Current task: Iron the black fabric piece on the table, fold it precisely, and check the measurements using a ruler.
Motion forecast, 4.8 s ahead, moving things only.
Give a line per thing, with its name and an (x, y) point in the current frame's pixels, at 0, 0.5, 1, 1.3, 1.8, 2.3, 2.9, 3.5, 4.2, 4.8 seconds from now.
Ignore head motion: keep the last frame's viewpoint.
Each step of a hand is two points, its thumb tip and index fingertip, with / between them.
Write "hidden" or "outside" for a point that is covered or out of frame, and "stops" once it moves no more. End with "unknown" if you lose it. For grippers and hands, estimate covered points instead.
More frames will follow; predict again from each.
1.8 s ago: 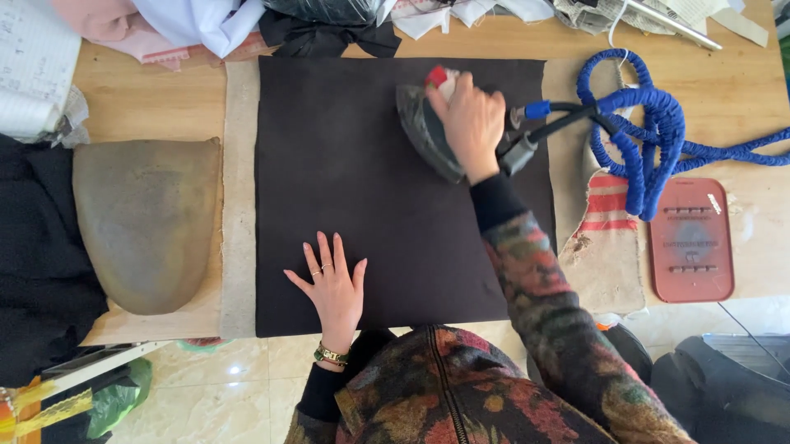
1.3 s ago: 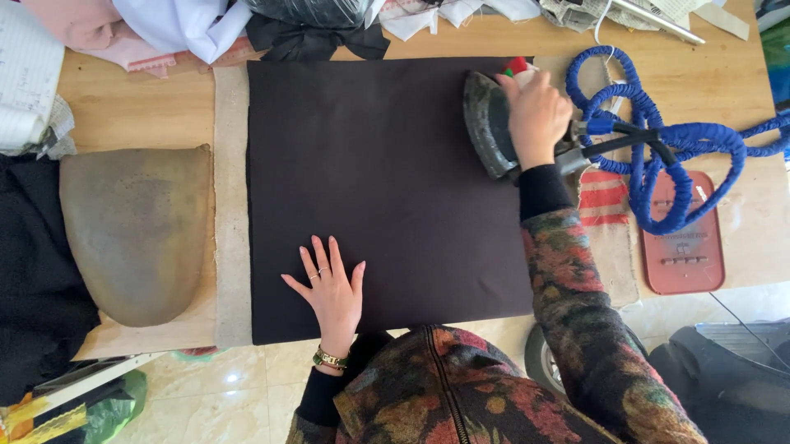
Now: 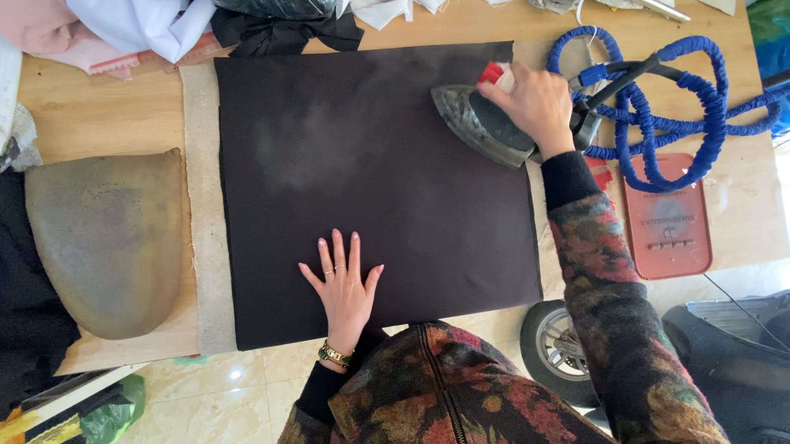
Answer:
steam iron with red handle and blue hose: (500, 121) (465, 247) (425, 195) (396, 130) (391, 179) (329, 220) (300, 209) (294, 213) (307, 248) (432, 211)
left hand: (382, 266)/(355, 234) (327, 267)/(286, 247) (324, 280)/(301, 252) (301, 298)/(272, 275) (297, 296)/(255, 288) (281, 299)/(236, 297) (265, 315)/(228, 309) (266, 316)/(226, 305) (270, 308)/(229, 304) (299, 289)/(274, 277)
right hand: (478, 88)/(514, 83) (445, 269)/(471, 235) (394, 194)/(432, 178) (356, 112)/(399, 94) (357, 180)/(391, 151) (293, 227)/(323, 200) (259, 212)/(291, 186) (254, 218)/(281, 191) (277, 264)/(297, 229) (413, 214)/(438, 189)

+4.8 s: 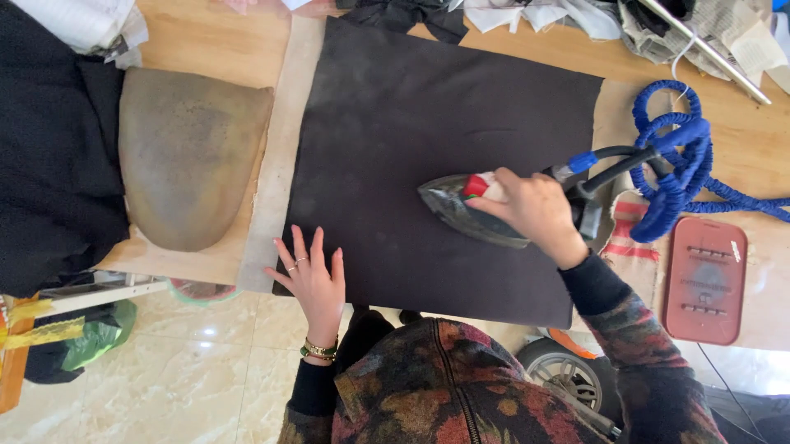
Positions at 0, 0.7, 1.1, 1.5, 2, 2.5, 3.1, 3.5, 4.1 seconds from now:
steam iron with red handle and blue hose: (491, 207) (515, 113) (509, 122) (497, 151) (506, 120) (501, 220) (516, 133) (505, 216) (505, 229)
left hand: (339, 249)/(320, 231) (365, 257)/(354, 238) (376, 260)/(368, 240) (394, 269)/(391, 248) (397, 277)/(393, 265) (424, 283)/(420, 277) (414, 285)/(414, 282) (418, 277)/(416, 276) (387, 260)/(378, 244)
right hand: (473, 205)/(503, 188) (498, 78)/(526, 72) (486, 112)/(520, 89) (474, 144)/(510, 130) (476, 98)/(514, 88) (471, 224)/(503, 206) (494, 105)/(533, 98) (475, 222)/(511, 201) (474, 235)/(507, 215)

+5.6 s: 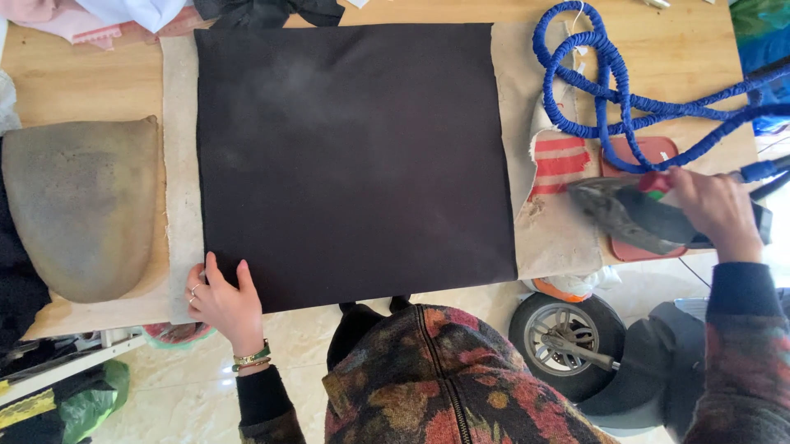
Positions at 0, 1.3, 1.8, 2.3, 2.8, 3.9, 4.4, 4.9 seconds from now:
steam iron with red handle and blue hose: (652, 212) (658, 213) (658, 213) (658, 213) (658, 213) (415, 180) (318, 133) (323, 134)
black rectangular fabric piece: (353, 160) (361, 164) (363, 203) (352, 194) stops
left hand: (239, 264)/(211, 257) (213, 250)/(208, 253) (218, 314)/(213, 318) (325, 247)/(292, 221) (339, 239)/(310, 211) (276, 252)/(257, 237) stops
right hand: (680, 188)/(677, 170) (507, 193)/(513, 187) (507, 269)/(509, 268) (421, 191)/(429, 155) (616, 188)/(665, 150) (399, 180)/(427, 143) (292, 117)/(331, 101) (293, 118)/(333, 97)

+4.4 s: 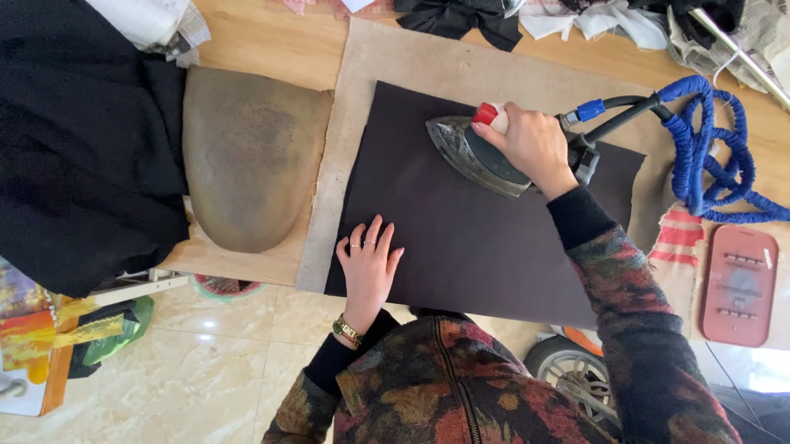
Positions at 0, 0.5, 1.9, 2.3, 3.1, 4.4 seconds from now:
steam iron with red handle and blue hose: (494, 150) (498, 153) (510, 186) (508, 213) (447, 149) (473, 233)
left hand: (403, 249)/(391, 228) (407, 246)/(396, 229) (351, 101)/(370, 100) (351, 131)/(365, 132) (364, 242)/(374, 240) (362, 247)/(372, 246)
right hand: (474, 129)/(509, 122) (476, 130)/(510, 119) (492, 164)/(530, 163) (487, 201)/(527, 194) (417, 124)/(453, 114) (456, 228)/(488, 218)

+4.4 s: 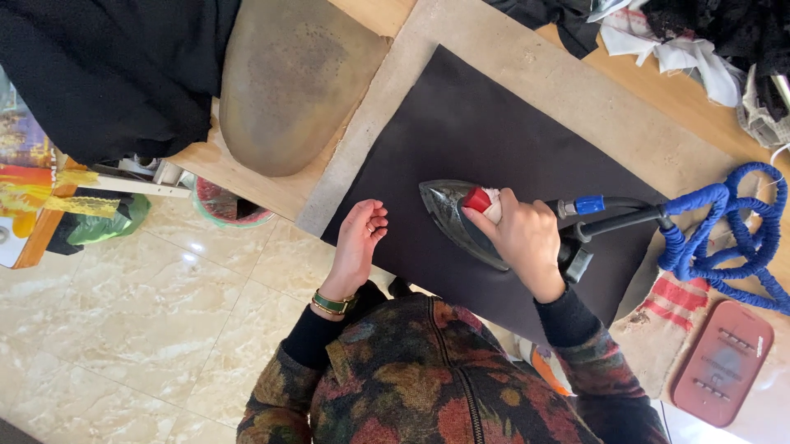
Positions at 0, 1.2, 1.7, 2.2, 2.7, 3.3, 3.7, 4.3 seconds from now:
steam iron with red handle and blue hose: (484, 222) (460, 144) (469, 115) (467, 110) (472, 166) (436, 203) (435, 192) (510, 238)
left hand: (370, 203)/(379, 206) (365, 212)/(375, 211) (351, 219)/(362, 218) (343, 222)/(354, 221) (358, 219)/(369, 218) (342, 209)/(351, 208) (337, 210)/(347, 209) (364, 204)/(371, 206)
right hand: (468, 212)/(503, 212) (438, 119)/(476, 111) (451, 66)/(491, 81) (451, 61)/(491, 71) (449, 145)/(489, 140) (410, 192)/(447, 187) (410, 183)/(443, 173) (494, 236)/(529, 225)

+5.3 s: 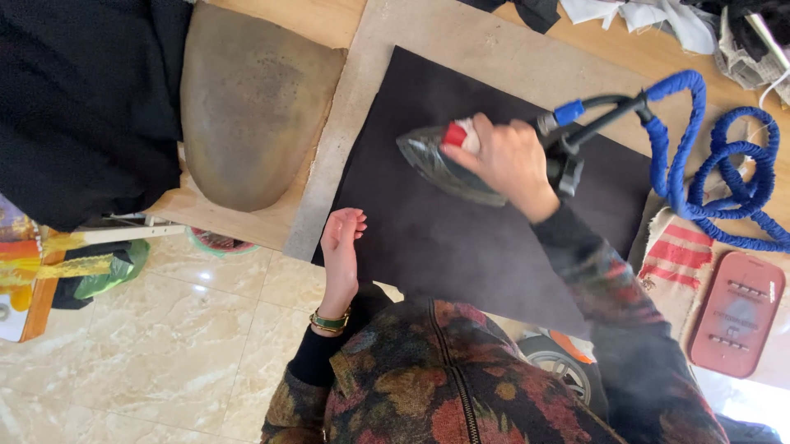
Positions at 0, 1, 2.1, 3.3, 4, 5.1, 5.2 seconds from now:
steam iron with red handle and blue hose: (469, 163) (473, 162) (428, 173) (446, 135) (478, 246) (514, 154) (515, 147)
left hand: (353, 214)/(360, 213) (388, 97)/(395, 89) (356, 219)/(353, 214) (362, 218)/(361, 208) (379, 216)/(374, 205) stops
right hand: (442, 152)/(483, 139) (445, 148)/(489, 142) (398, 170)/(432, 154) (416, 112)/(459, 104) (450, 252)/(484, 231) (494, 125)/(532, 128) (497, 115)/(538, 122)

